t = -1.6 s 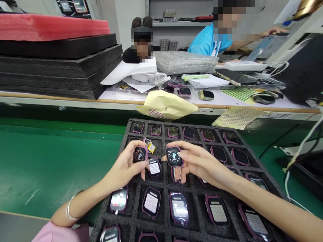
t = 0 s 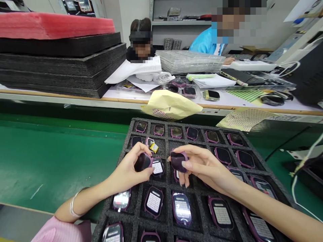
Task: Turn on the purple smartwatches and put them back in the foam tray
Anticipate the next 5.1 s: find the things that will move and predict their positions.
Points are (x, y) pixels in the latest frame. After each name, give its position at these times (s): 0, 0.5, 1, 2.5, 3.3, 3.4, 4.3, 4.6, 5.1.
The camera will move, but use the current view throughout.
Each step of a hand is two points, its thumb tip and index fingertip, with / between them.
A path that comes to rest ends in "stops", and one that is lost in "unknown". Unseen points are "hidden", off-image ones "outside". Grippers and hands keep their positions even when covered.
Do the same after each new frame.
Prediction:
purple smartwatch: (143, 162) (143, 163) (142, 161) (137, 159) (150, 160) (150, 161) (144, 161) stops
purple smartwatch: (179, 161) (180, 162) (181, 162) (185, 158) (177, 160) (178, 160) (178, 164) stops
left hand: (153, 169)/(150, 158) (150, 168)/(150, 157) (149, 167)/(148, 158) (147, 161)/(141, 153) (151, 159)/(155, 151) (150, 161)/(156, 151) (153, 168)/(150, 157) (150, 167)/(149, 158) (149, 166)/(148, 156)
right hand: (182, 163)/(172, 151) (183, 162)/(171, 150) (182, 163)/(170, 149) (187, 159)/(177, 147) (180, 159)/(171, 150) (180, 160)/(172, 150) (180, 165)/(170, 152) stops

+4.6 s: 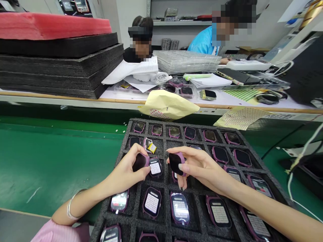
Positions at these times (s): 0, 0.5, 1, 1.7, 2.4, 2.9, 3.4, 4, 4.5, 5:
purple smartwatch: (140, 162) (140, 161) (139, 161) (137, 159) (135, 161) (143, 160) (150, 163) (150, 164) stops
purple smartwatch: (177, 163) (177, 164) (178, 164) (179, 162) (183, 163) (174, 163) (175, 163) (177, 164) (177, 164) (176, 147)
left hand: (148, 168)/(146, 158) (147, 166)/(145, 156) (147, 165)/(143, 155) (147, 164)/(142, 155) (145, 162)/(138, 155) (151, 166)/(149, 154) (149, 165)/(157, 154) (151, 165)/(157, 156) (154, 163)/(155, 157) (155, 170)/(154, 157)
right hand: (178, 165)/(167, 151) (179, 165)/(167, 151) (179, 164)/(166, 152) (180, 163)/(168, 150) (185, 165)/(173, 150) (178, 163)/(164, 149) (175, 163)/(165, 150) (174, 162)/(167, 152) (179, 156)/(168, 150) (175, 153)/(172, 138)

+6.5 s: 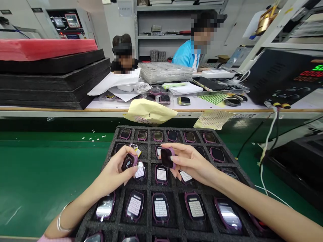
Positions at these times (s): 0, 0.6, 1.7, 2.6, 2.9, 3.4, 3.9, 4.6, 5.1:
purple smartwatch: (130, 162) (129, 163) (128, 160) (128, 157) (135, 162) (136, 165) (134, 165) (133, 168) (132, 163)
purple smartwatch: (168, 158) (168, 160) (171, 156) (170, 160) (164, 158) (161, 162) (159, 162) (176, 151) (177, 151)
left hand: (140, 165)/(137, 158) (137, 167)/(135, 160) (134, 163)/(133, 157) (138, 159)/(134, 146) (137, 165)/(140, 152) (138, 166)/(141, 156) (142, 171)/(140, 158) (139, 173)/(139, 161) (140, 167)/(140, 159)
right hand: (170, 159)/(161, 146) (172, 160)/(160, 148) (173, 156)/(163, 147) (175, 159)/(163, 145) (168, 161)/(160, 149) (163, 166)/(155, 151) (161, 162)/(155, 152) (177, 158)/(171, 142) (190, 152)/(193, 148)

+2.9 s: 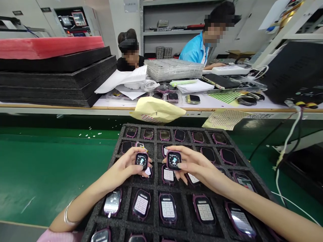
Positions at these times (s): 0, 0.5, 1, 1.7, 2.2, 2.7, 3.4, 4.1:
purple smartwatch: (142, 161) (143, 165) (141, 165) (140, 167) (139, 163) (155, 161) (152, 163) (151, 163)
purple smartwatch: (174, 160) (168, 162) (166, 161) (188, 153) stops
purple smartwatch: (208, 154) (208, 154) (208, 154) (206, 153) (205, 153) (184, 160) (182, 168) (183, 164)
left hand: (144, 165)/(147, 152) (146, 167)/(148, 156) (149, 172)/(147, 158) (146, 173)/(146, 161) (147, 167)/(146, 159) (163, 167)/(164, 155) (156, 168)/(159, 160) (155, 168)/(158, 161)
right hand: (177, 162)/(167, 149) (171, 167)/(163, 151) (169, 163)/(163, 153) (185, 159)/(178, 142) (199, 153)/(201, 149) (185, 156)/(171, 143) (184, 169)/(167, 153) (184, 164)/(171, 150)

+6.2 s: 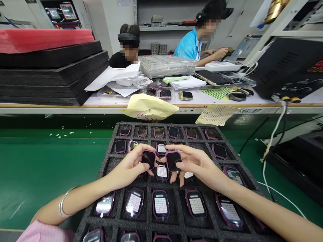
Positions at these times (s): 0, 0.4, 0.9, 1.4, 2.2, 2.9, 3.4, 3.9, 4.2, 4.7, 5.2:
purple smartwatch: (148, 159) (143, 158) (142, 161) (142, 162) (140, 161) (139, 157) (150, 160) (149, 161) (143, 164) (142, 163) (141, 160)
left hand: (151, 164)/(156, 152) (152, 165)/(149, 153) (149, 166)/(148, 156) (147, 167)/(147, 158) (144, 166)/(144, 158) (150, 159)/(145, 149) (149, 164)/(157, 150) (153, 166)/(156, 153) (151, 169)/(151, 161) (147, 169)/(149, 161) (148, 166)/(147, 157)
right hand: (174, 162)/(164, 146) (174, 162)/(163, 150) (175, 165)/(161, 150) (175, 164)/(162, 152) (177, 164)/(164, 151) (178, 162)/(164, 147) (174, 160)/(164, 147) (172, 162)/(163, 149) (173, 166)/(163, 157) (174, 165)/(161, 154) (176, 163)/(163, 152)

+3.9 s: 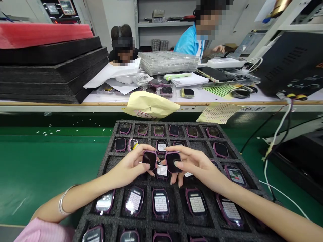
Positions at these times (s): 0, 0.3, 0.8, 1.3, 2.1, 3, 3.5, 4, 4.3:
purple smartwatch: (149, 160) (143, 162) (142, 162) (141, 158) (137, 157) (149, 159) (150, 161) (145, 162) (143, 162)
purple smartwatch: (174, 162) (173, 165) (173, 164) (175, 163) (191, 154) (174, 159) (176, 160) (173, 162) (174, 163)
left hand: (153, 164)/(156, 152) (151, 168)/(151, 160) (147, 168)/(149, 160) (148, 164)/(148, 156) (145, 160)/(142, 154) (153, 161)/(157, 150) (150, 163)/(158, 151) (154, 170)/(153, 158) (148, 169)/(149, 161)
right hand: (173, 161)/(164, 147) (174, 165)/(163, 156) (175, 164)/(162, 153) (177, 162)/(163, 150) (196, 157)/(180, 140) (178, 159)/(167, 148) (175, 160)/(165, 145) (176, 163)/(164, 149) (176, 164)/(164, 149)

